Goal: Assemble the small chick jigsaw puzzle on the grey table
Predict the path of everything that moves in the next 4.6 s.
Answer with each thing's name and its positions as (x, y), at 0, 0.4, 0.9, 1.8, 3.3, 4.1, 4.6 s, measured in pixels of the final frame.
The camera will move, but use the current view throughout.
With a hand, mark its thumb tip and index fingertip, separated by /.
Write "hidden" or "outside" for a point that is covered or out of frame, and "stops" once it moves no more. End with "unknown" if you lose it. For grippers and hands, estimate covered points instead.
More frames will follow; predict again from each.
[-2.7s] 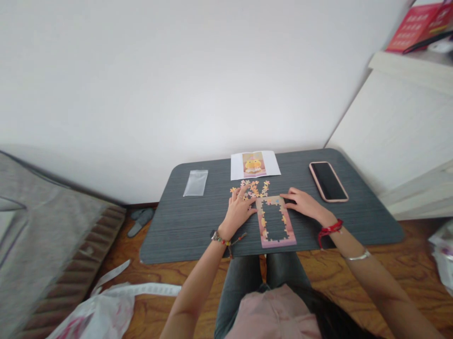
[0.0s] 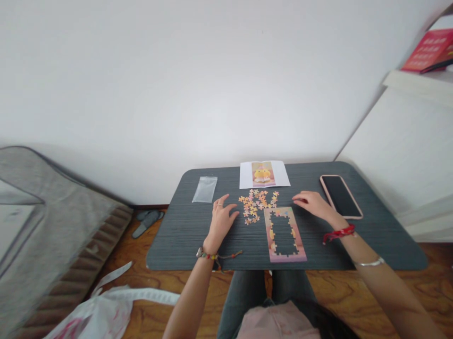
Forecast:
small peach-yellow jigsaw piece: hidden hidden hidden (254, 189) (273, 197) (273, 192) (275, 200)
left hand: (235, 211)/(236, 207) (237, 208)/(238, 203) (243, 202)/(245, 199) (251, 193)/(254, 197) (266, 199)/(267, 198) (269, 196)/(268, 195) (270, 202)/(270, 201)
right hand: (295, 201)/(292, 202) (292, 197)/(289, 198) (290, 197)/(287, 199) (256, 190)/(257, 191) (278, 201)/(275, 199) (278, 196)/(277, 197) (280, 202)/(279, 203)

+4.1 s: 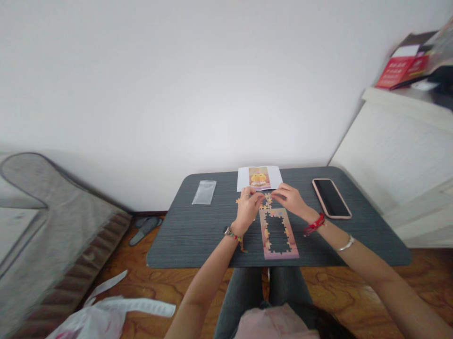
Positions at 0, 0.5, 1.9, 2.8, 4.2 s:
small peach-yellow jigsaw piece: (268, 194) (269, 201) (268, 203) (266, 201) (268, 215)
left hand: (263, 198)/(263, 196) (265, 203)/(265, 202) (263, 207)/(263, 203) (263, 204)/(263, 199) (264, 221)/(266, 220)
right hand: (272, 197)/(271, 198) (273, 202)/(273, 204) (272, 206)/(270, 206) (269, 203)/(269, 204) (271, 216)/(272, 218)

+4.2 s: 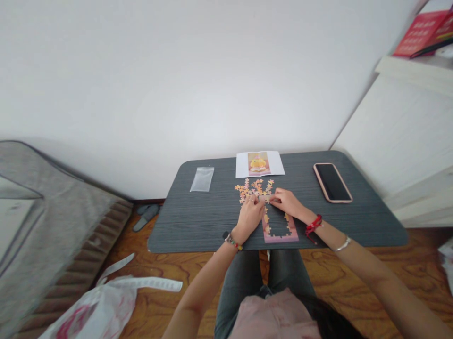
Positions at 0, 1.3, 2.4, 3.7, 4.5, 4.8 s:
left hand: (263, 206)/(265, 206) (264, 208)/(266, 207) (263, 214)/(262, 205) (238, 202)/(238, 198) (238, 192)/(241, 190) (241, 192)/(243, 190)
right hand: (270, 202)/(271, 203) (275, 206)/(272, 205) (288, 209)/(283, 199) (280, 208)/(279, 213) (272, 183)/(270, 183) (275, 183)/(275, 186)

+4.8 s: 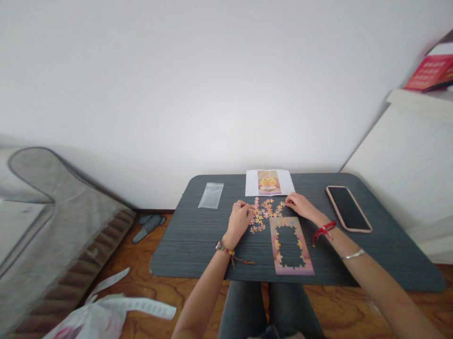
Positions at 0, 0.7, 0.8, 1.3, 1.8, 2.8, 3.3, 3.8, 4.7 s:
left hand: (251, 211)/(253, 209) (253, 214)/(255, 212) (252, 214)/(254, 213) (242, 213)/(245, 209) (241, 211)/(244, 208) (242, 215)/(246, 211) (242, 218)/(245, 214) stops
right hand: (286, 204)/(286, 207) (289, 204)/(287, 206) (289, 203)/(286, 204) (287, 208)/(287, 207) (286, 205)/(284, 204) (280, 208)/(279, 209) (280, 209)/(278, 211) (281, 211)/(281, 212) (284, 213)/(283, 215)

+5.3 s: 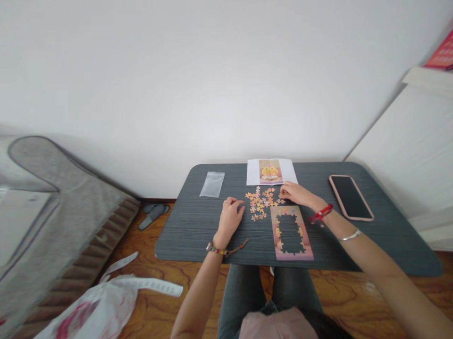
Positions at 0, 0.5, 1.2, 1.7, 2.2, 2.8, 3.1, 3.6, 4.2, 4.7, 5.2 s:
small pink jigsaw piece: hidden hidden hidden hidden hidden hidden (262, 193) (262, 193) (266, 188) (275, 184) (275, 184)
left hand: (242, 207)/(245, 204) (244, 207)/(246, 203) (242, 208)/(245, 204) (243, 208)/(245, 205) (245, 208)/(248, 205) (253, 205)/(255, 203) (258, 200)/(259, 201) (259, 199)/(260, 203) (266, 197)/(266, 195) (272, 194)/(272, 192) (270, 188)/(271, 188)
right hand: (282, 197)/(282, 197) (281, 196)/(282, 197) (284, 196)/(284, 199) (282, 195)/(281, 198) (266, 200)/(266, 200) (264, 199)/(265, 200) (265, 197)/(266, 199) (263, 200)/(264, 201) (268, 196)/(270, 194) (277, 195)/(274, 190) (279, 189)/(277, 187)

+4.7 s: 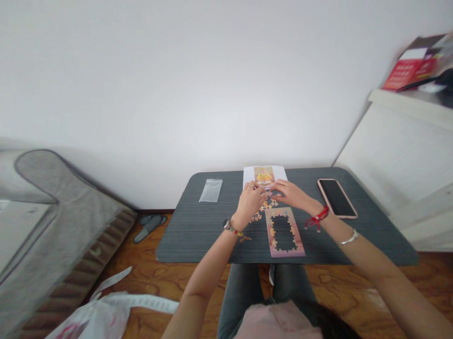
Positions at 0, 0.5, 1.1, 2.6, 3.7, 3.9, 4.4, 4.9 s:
small pink jigsaw piece: (268, 187) (268, 188) (270, 186) (275, 217) stops
left hand: (266, 197)/(266, 195) (264, 191)/(265, 192) (264, 190)/(264, 190) (270, 219)/(271, 220) (271, 221)/(273, 225) (270, 221)/(272, 224) (271, 221)/(273, 223) (246, 202)/(248, 202)
right hand: (270, 197)/(267, 193) (271, 191)/(270, 190) (275, 188)/(273, 188) (279, 219)/(279, 220) (279, 219)/(280, 220) (278, 220)/(278, 221) (281, 220)/(277, 220) (279, 198)/(277, 201)

